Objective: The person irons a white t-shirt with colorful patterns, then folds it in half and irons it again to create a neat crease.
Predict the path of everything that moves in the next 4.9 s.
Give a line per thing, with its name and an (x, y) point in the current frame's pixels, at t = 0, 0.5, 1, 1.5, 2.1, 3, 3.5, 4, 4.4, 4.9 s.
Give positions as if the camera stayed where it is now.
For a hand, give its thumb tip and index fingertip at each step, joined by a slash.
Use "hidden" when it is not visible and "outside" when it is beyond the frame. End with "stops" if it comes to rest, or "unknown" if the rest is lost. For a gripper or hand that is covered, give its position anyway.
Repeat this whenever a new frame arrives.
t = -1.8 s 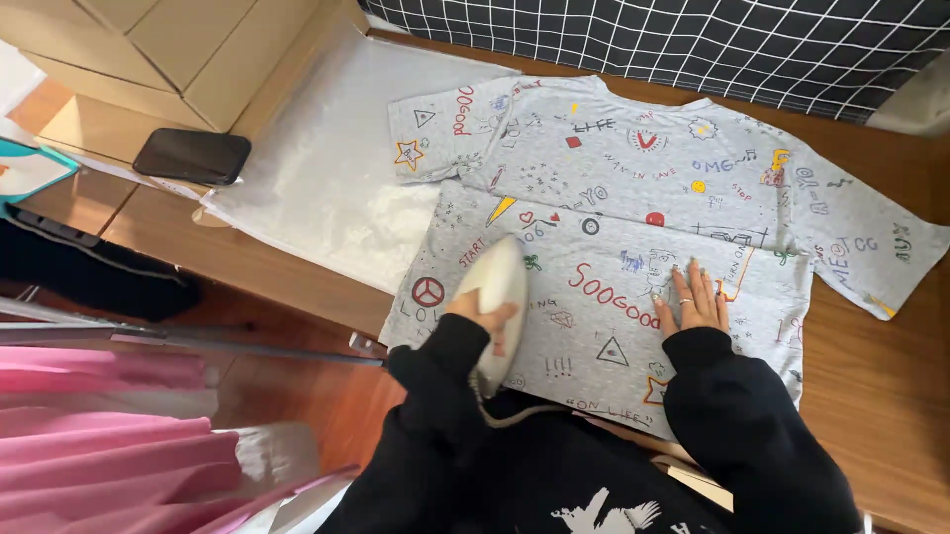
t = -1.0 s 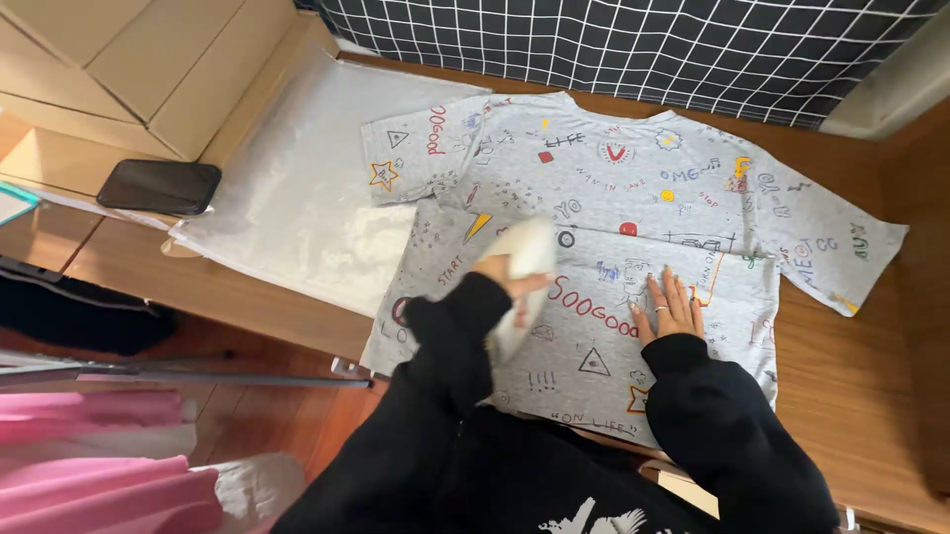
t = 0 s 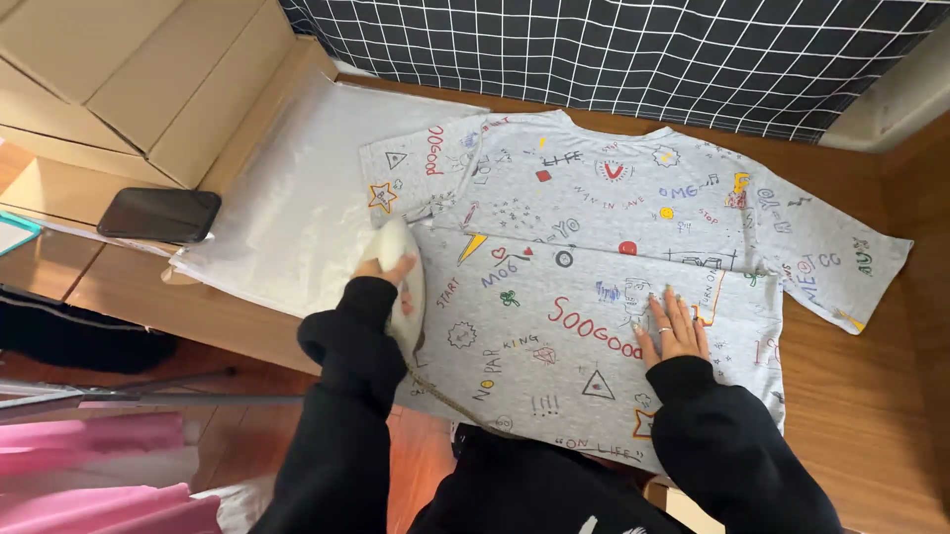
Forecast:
white clothes iron: (396, 286) (513, 309) (457, 308) (403, 323) (406, 346) (589, 324) (508, 309) (391, 299) (534, 365) (437, 362)
left hand: (420, 255)/(390, 267) (554, 300)/(531, 298) (464, 290)/(440, 295) (437, 305)/(414, 317) (418, 317)/(391, 325) (643, 321)/(611, 329) (523, 285)/(485, 289) (428, 270)/(399, 285) (565, 355)/(547, 356) (445, 338)/(415, 342)

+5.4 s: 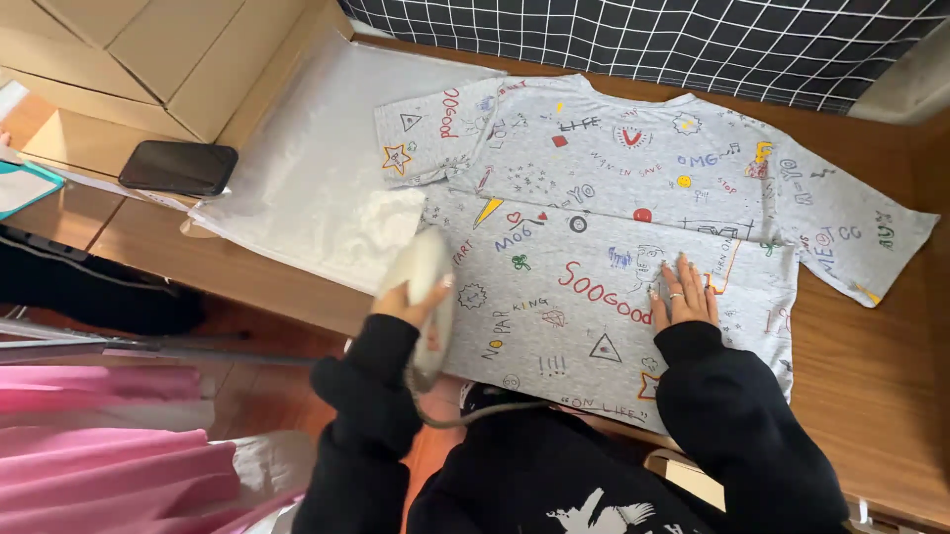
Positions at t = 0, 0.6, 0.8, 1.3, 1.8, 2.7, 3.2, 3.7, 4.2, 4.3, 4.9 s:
white clothes iron: (419, 304) (525, 348) (472, 335) (397, 331) (510, 328) (516, 328) (699, 386) (619, 386) (802, 415) (835, 426) (927, 390)
left hand: (457, 287)/(424, 289) (546, 336)/(523, 338) (480, 315)/(451, 320) (428, 303)/(400, 312) (518, 298)/(509, 316) (465, 287)/(455, 261) (463, 292)/(451, 264) (465, 292)/(454, 263) (463, 296)/(454, 265) (463, 296)/(455, 264) (462, 310)/(448, 299)
right hand: (652, 297)/(663, 269) (653, 297)/(663, 269) (654, 297)/(663, 270) (654, 297)/(664, 269) (518, 300)/(512, 300) (528, 303)/(544, 305) (708, 350)/(731, 368) (623, 358)/(623, 350) (860, 387)/(864, 407) (876, 387)/(886, 415) outside

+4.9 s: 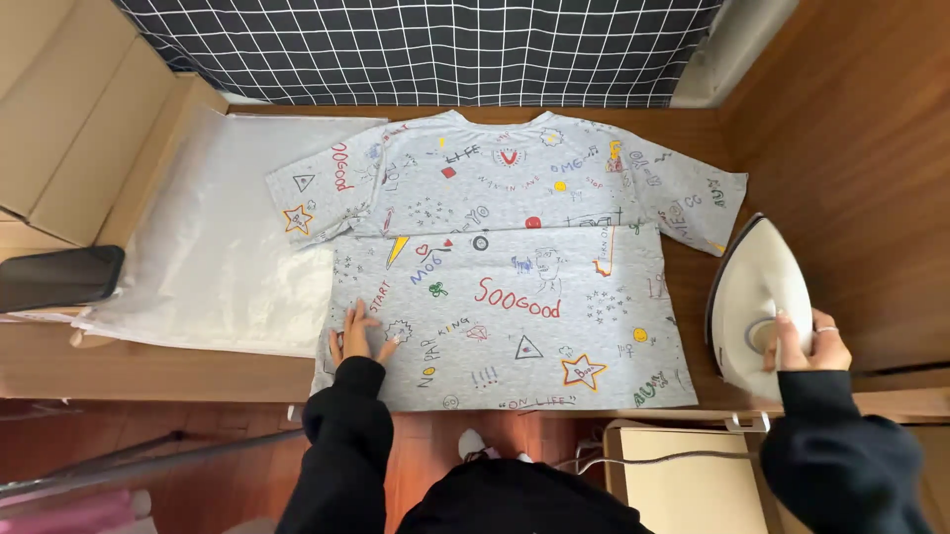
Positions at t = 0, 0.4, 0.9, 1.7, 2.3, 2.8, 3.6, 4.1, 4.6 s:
white clothes iron: (758, 309) (774, 273) (795, 299) (786, 317) stops
light t-shirt with colorful doodles: (503, 251) (503, 251) (503, 251) (503, 251) (499, 248) (506, 250) (498, 339) (499, 324) (493, 279)
left hand: (395, 343)/(379, 336) (400, 342)/(384, 336) (400, 339)/(382, 335) (361, 367)/(353, 364) (349, 355)/(326, 358) (302, 341)/(317, 330) (242, 471)/(276, 436) (244, 462)/(270, 442) (270, 393)/(281, 388)
right hand: (785, 318)/(794, 318) (789, 293)/(805, 305) (786, 333)/(814, 332) (697, 393)/(734, 386) (652, 358)/(678, 361) (702, 347)/(695, 344) (754, 488)/(754, 456) (774, 442)/(773, 466) (737, 382)/(737, 376)

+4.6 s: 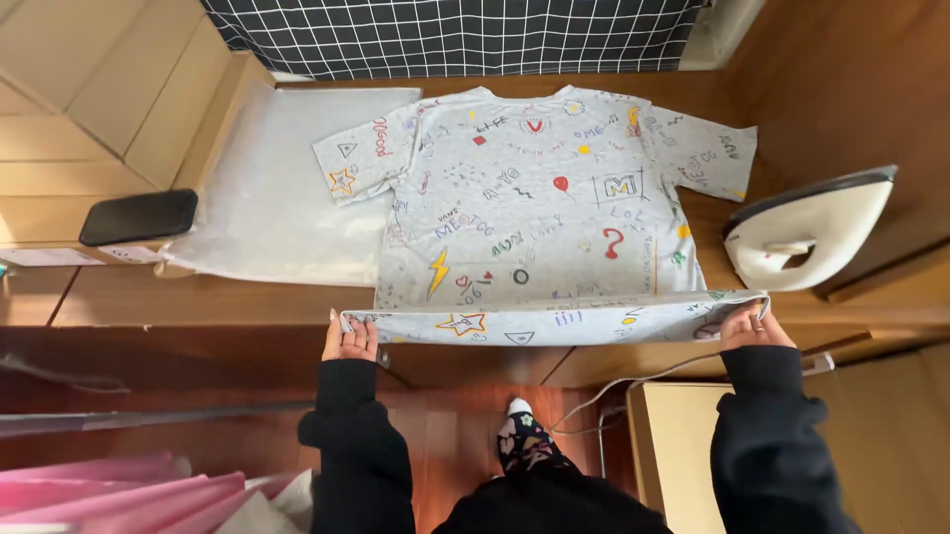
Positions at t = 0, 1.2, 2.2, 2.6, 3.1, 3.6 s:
light t-shirt with colorful doodles: (534, 217) (534, 195) stops
left hand: (336, 317)/(343, 317) (369, 218)/(377, 229) (423, 206)/(418, 208) (506, 251)/(499, 225) (485, 264)/(475, 240) (387, 293)/(375, 293)
right hand: (763, 305)/(763, 300) (694, 211)/(690, 206) (661, 218)/(653, 209) (575, 253)/(576, 223) (635, 246)/(653, 216) (699, 298)/(709, 300)

